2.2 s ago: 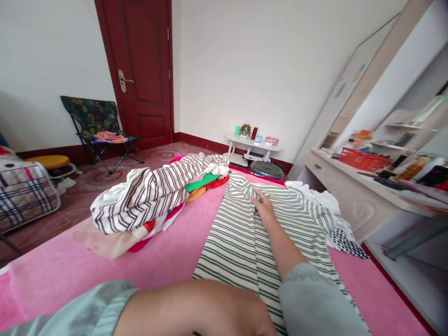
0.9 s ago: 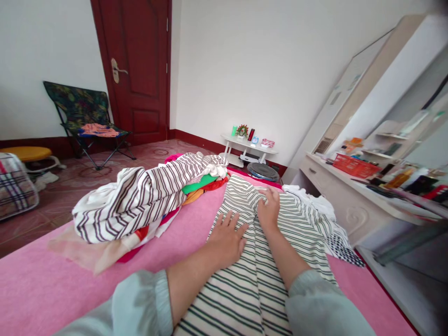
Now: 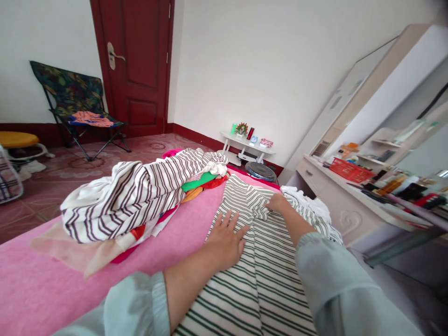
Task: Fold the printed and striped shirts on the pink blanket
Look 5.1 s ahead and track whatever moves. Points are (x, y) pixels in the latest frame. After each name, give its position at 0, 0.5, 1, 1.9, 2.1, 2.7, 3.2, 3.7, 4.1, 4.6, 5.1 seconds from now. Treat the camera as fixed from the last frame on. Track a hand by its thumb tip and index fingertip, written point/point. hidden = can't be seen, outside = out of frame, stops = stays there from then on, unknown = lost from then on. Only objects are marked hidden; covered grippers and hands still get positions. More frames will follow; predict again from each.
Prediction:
white shirt with green stripes: (260, 246) (262, 254) (264, 272) (268, 274) (265, 268) (263, 263) (261, 259) (260, 250) stops
left hand: (247, 241)/(249, 226) (246, 241)/(250, 226) (225, 222)/(232, 211) (222, 207)/(219, 201) (220, 200)/(218, 202) (220, 194)/(220, 195) (224, 198)/(225, 199) (226, 200)/(228, 200) (220, 197)/(223, 201) (220, 196)/(223, 199) (222, 200)/(225, 202)

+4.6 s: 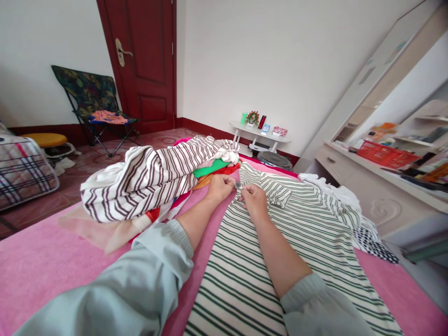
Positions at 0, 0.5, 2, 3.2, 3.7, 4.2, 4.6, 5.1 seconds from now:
white shirt with green stripes: (281, 237) (282, 239) (282, 255) (307, 296) (301, 287) (289, 260) (283, 246) (271, 246)
left hand: (233, 183)/(236, 186) (236, 187)/(239, 189) (235, 192)/(237, 183) outside unknown
right hand: (243, 192)/(240, 190) (245, 190)/(242, 191) (229, 219)/(222, 205) outside unknown

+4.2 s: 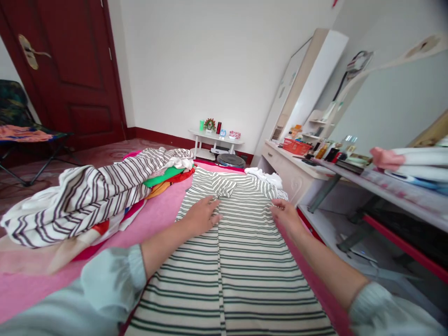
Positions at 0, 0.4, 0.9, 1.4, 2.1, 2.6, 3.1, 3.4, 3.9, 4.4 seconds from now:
white shirt with green stripes: (230, 231) (229, 224) (215, 225) (215, 233) (209, 228) (211, 219) (213, 220) (214, 217) (214, 217) (211, 219)
left hand: (221, 217)/(221, 203) (220, 216)/(219, 205) (208, 199)/(206, 187) (211, 204)/(212, 193) (205, 199)/(203, 190) (205, 202)/(206, 192) (206, 202)/(209, 193) (207, 203)/(210, 195) (212, 205)/(215, 199) (203, 199)/(209, 199)
right hand: (269, 206)/(270, 202) (264, 194)/(265, 192) (210, 184)/(209, 182) (267, 288)/(276, 287) (224, 207)/(226, 204) (213, 163)/(214, 166) (214, 174)/(221, 178) (223, 178)/(225, 179) (219, 166)/(219, 168) (209, 183)/(211, 176)

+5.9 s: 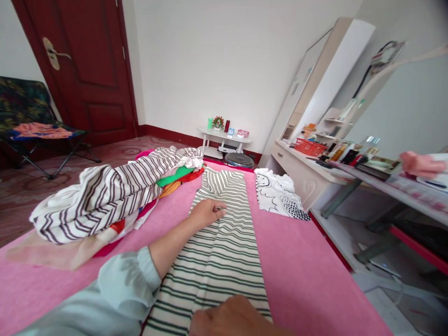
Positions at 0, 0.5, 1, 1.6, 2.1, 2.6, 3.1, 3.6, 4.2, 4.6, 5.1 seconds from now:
white shirt with green stripes: (220, 233) (218, 233) (221, 238) (219, 244) (220, 231) (221, 222) (221, 214) (224, 213) (223, 214) (221, 215) (224, 216)
left hand: (224, 213)/(226, 208) (220, 222)/(222, 220) (230, 243)/(235, 225) (151, 313)/(176, 300) unknown

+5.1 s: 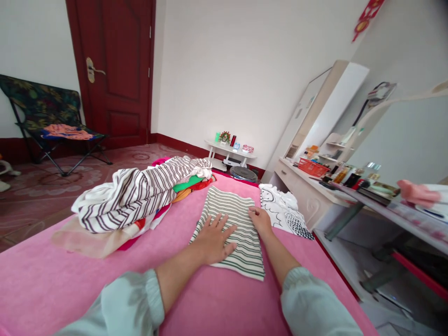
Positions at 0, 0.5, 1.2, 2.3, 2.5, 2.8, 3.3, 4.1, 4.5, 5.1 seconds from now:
left hand: (238, 244)/(238, 226) (238, 245)/(238, 226) (238, 244)/(235, 223) (238, 239)/(237, 220) (235, 241)/(233, 222) (213, 222)/(217, 215) (202, 229)/(216, 232) (199, 230)/(211, 239) (197, 231)/(206, 241) (202, 232)/(213, 239)
right hand: (252, 211)/(250, 209) (254, 211)/(252, 205) (237, 215)/(243, 205) (241, 220)/(247, 212) (241, 220)/(247, 212) (241, 221)/(243, 214) (226, 232)/(219, 232) (226, 231)/(219, 231) (226, 232)/(219, 231) (231, 225)/(229, 223)

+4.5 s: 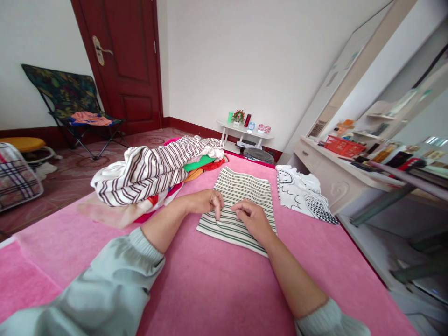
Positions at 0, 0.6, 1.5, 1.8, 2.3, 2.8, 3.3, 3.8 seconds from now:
white shirt with green stripes: (239, 203) (239, 203) (239, 203) (238, 203) (246, 206) (236, 153) (249, 223) (251, 228)
left hand: (209, 209)/(218, 220) (214, 210)/(225, 218) (217, 205)/(223, 201) (220, 209)/(207, 206) (229, 228)/(233, 219) (228, 160)/(227, 165) (292, 297)/(295, 290) (224, 213)/(213, 218)
right hand: (239, 212)/(231, 211) (244, 205)/(242, 203) (243, 205)/(241, 203) (242, 205)/(240, 203) (217, 183)/(223, 182) (248, 144)/(244, 147) (283, 211)/(285, 210) (278, 228)/(277, 206)

